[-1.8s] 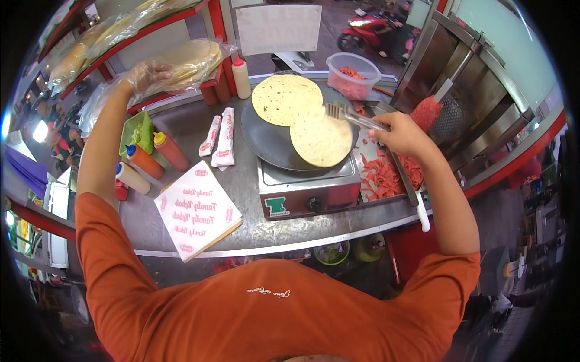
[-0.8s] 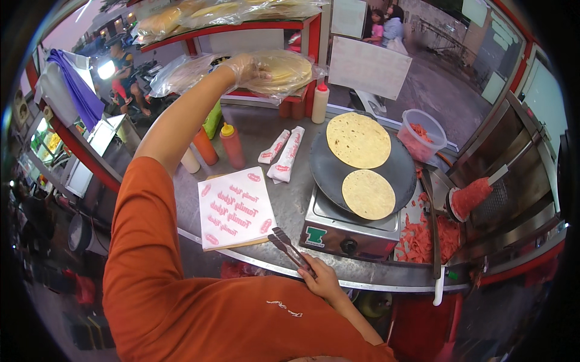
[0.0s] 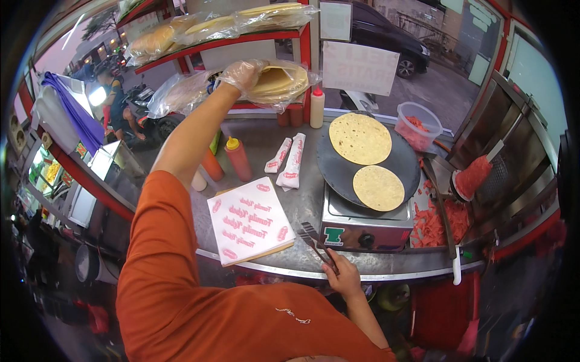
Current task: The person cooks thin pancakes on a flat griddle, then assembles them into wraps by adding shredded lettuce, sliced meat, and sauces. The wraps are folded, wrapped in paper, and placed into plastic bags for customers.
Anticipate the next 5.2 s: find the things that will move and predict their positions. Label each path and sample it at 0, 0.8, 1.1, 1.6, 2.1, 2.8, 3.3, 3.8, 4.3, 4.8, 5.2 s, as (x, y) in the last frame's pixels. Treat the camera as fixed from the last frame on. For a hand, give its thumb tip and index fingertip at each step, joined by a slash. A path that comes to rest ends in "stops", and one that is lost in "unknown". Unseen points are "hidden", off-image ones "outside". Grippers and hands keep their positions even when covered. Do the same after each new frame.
metal tongs: (318, 247) (330, 244) (329, 243) (395, 153) (404, 137) (435, 175) (434, 206) (313, 211) (286, 228) stops
large uncooked tortilla: (276, 77) (282, 86) (262, 77) (268, 76) (268, 75) (270, 76) (273, 76) (273, 75) (270, 76) stops
left hand: (255, 74)/(264, 68) (268, 67)/(273, 73) (244, 80)/(245, 91) (266, 89)/(268, 85) (270, 87)/(260, 86) (269, 87)/(269, 84) (271, 87)/(273, 82) (273, 89)/(277, 85) (273, 91)/(279, 87) (269, 93)/(276, 85) (266, 91)/(270, 85)
right hand: (324, 266)/(330, 249) (330, 260)/(339, 247) (329, 262)/(337, 248) (400, 161)/(400, 170) (402, 144)/(410, 136) (434, 198)/(439, 193) (434, 220)/(444, 215) (315, 241)/(320, 229) (288, 251)/(295, 241) stops

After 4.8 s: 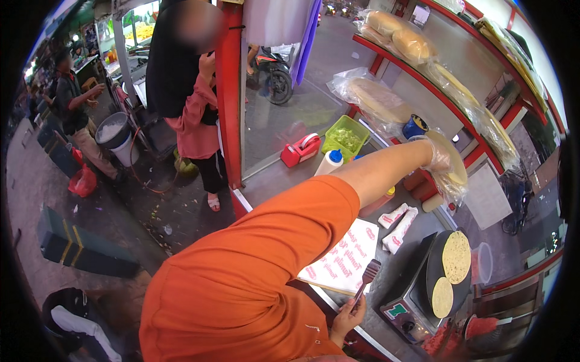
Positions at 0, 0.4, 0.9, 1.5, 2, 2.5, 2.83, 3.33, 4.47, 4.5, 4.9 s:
metal tongs: (365, 283) (362, 282) (358, 279) (359, 281) (353, 271) (350, 272) (351, 271) (351, 271) (356, 277) stops
white sauce bottle with blue cap: (329, 165) (329, 165) (329, 165) (329, 165) (329, 165) (329, 165) (329, 165) (358, 185) stops
orange sauce bottle with blue cap: (352, 172) (352, 172) (352, 172) (352, 172) (352, 172) (352, 172) (352, 172) (377, 180) stops
left hand: (436, 170)/(442, 167) (437, 168)/(440, 164) (446, 171)/(448, 164) (445, 189)/(456, 186) (313, 261)/(316, 256) (315, 252)/(321, 245) (320, 179)/(319, 160) (344, 190)/(355, 177) (351, 172)/(354, 171) stops
right hand: (351, 300)/(358, 293) (348, 299)/(357, 292) (346, 298)/(354, 293) (346, 299)/(354, 294) (344, 289)/(354, 283) (340, 288)/(352, 283) (340, 288)/(352, 284) (342, 288)/(353, 283) stops

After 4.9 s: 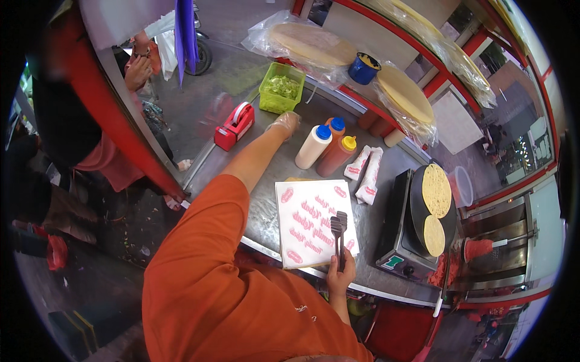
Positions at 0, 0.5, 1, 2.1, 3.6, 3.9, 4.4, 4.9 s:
metal tongs: (340, 238) (342, 238) (342, 238) (482, 171) (456, 209) (444, 221) (463, 186) (444, 197)
large toasted tortilla: (437, 190) (437, 190) (437, 190) (437, 190) (437, 190) (437, 190) (450, 179) (429, 186)
left hand: (295, 124)/(296, 123) (287, 132)/(293, 126) (284, 122)/(282, 121) (264, 275)/(268, 269) (220, 239)/(217, 238) (224, 251)/(223, 256) (227, 262)/(222, 262) (226, 268)/(222, 266)
right hand: (334, 257)/(345, 249) (335, 256)/(346, 249) (336, 256)/(345, 248) (480, 191)/(474, 190) (461, 215)/(455, 218) (450, 223)/(447, 230) (465, 199)/(465, 199) (446, 205)/(443, 210)

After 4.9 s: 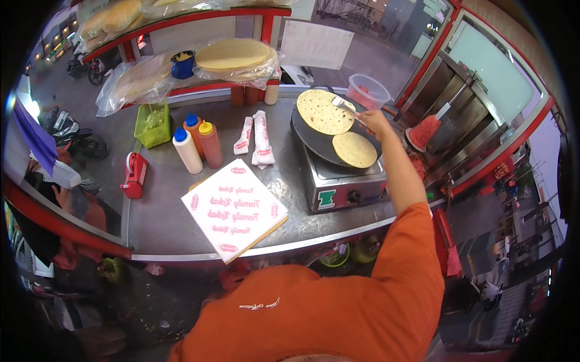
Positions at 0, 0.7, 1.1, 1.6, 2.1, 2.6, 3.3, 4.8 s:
metal tongs: (350, 110) (387, 127) (376, 99) (359, 122) (344, 97) (353, 114) (345, 100) (257, 220)
large toasted tortilla: (324, 111) (327, 110) (327, 110) (327, 110) (322, 107) (316, 110) (327, 111) (234, 215)
left hand: (219, 294)/(216, 295) (215, 292)/(212, 294) (222, 272)/(220, 273) (215, 297)/(214, 295) (226, 281)/(227, 283) (238, 290)/(236, 292) (239, 291)/(236, 295) (213, 205)/(207, 192)
right hand: (357, 115)/(358, 121) (392, 120)/(395, 129) (381, 111)/(385, 110) (372, 124)/(375, 125) (353, 104)/(355, 111) (361, 111)/(364, 121) (356, 105)/(359, 111) (270, 234)/(275, 224)

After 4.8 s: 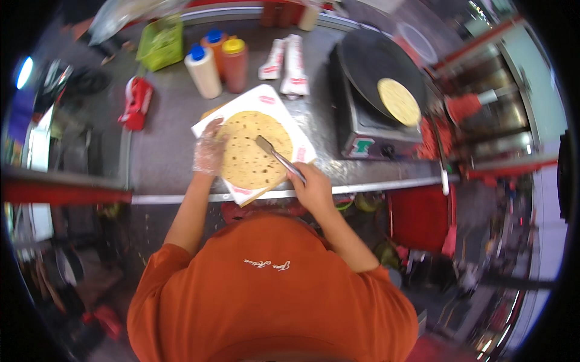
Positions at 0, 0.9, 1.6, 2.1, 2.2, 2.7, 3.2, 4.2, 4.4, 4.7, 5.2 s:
metal tongs: (279, 157) (410, 75) (400, 62) (357, 114) (340, 136) (313, 164) (311, 151) (289, 140) (292, 153) (287, 143) (286, 176)
small tortilla: (399, 101) (393, 66) (381, 57) (388, 61) stops
handful of shredded lettuce: hidden hidden hidden hidden hidden hidden (175, 56) (256, 136) (250, 145) stops
left hand: (229, 136)/(222, 120) (266, 149)/(265, 139) (257, 138)/(250, 119) (207, 83)/(193, 62) (183, 55)/(171, 42) (177, 69)/(175, 65) (177, 54)/(171, 52) (263, 151)/(259, 123) (237, 167)/(240, 127) (223, 149)/(232, 134) (188, 116)/(186, 112)
right hand: (293, 176)/(298, 165) (419, 95)/(422, 86) (408, 79)/(411, 73) (359, 143)/(362, 131) (340, 161)/(345, 149) (315, 190)/(319, 179) (316, 178)/(319, 166) (300, 158)/(303, 140) (311, 171)/(313, 155) (302, 159)/(304, 145) (301, 191)/(304, 179)

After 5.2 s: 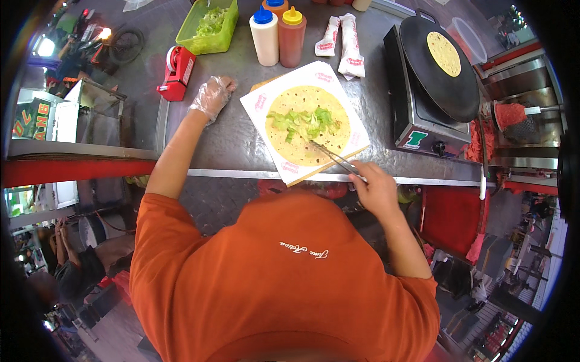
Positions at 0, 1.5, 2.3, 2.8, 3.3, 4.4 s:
metal tongs: (337, 159) (468, 82) (458, 77) (460, 79) (443, 61) (370, 110)
portion of sliced red meat: hidden hidden (448, 66) (450, 72) (421, 53) (322, 136)
left hand: (233, 88)/(232, 83) (304, 117)/(303, 105) (276, 145)/(271, 138) (245, 163)/(237, 160) (285, 141)/(256, 108) (312, 139)/(310, 130)
right hand: (352, 176)/(355, 164) (464, 92)/(462, 88) (458, 91)/(457, 86) (461, 91)/(460, 83) (459, 89)/(454, 72) (374, 134)/(385, 119)

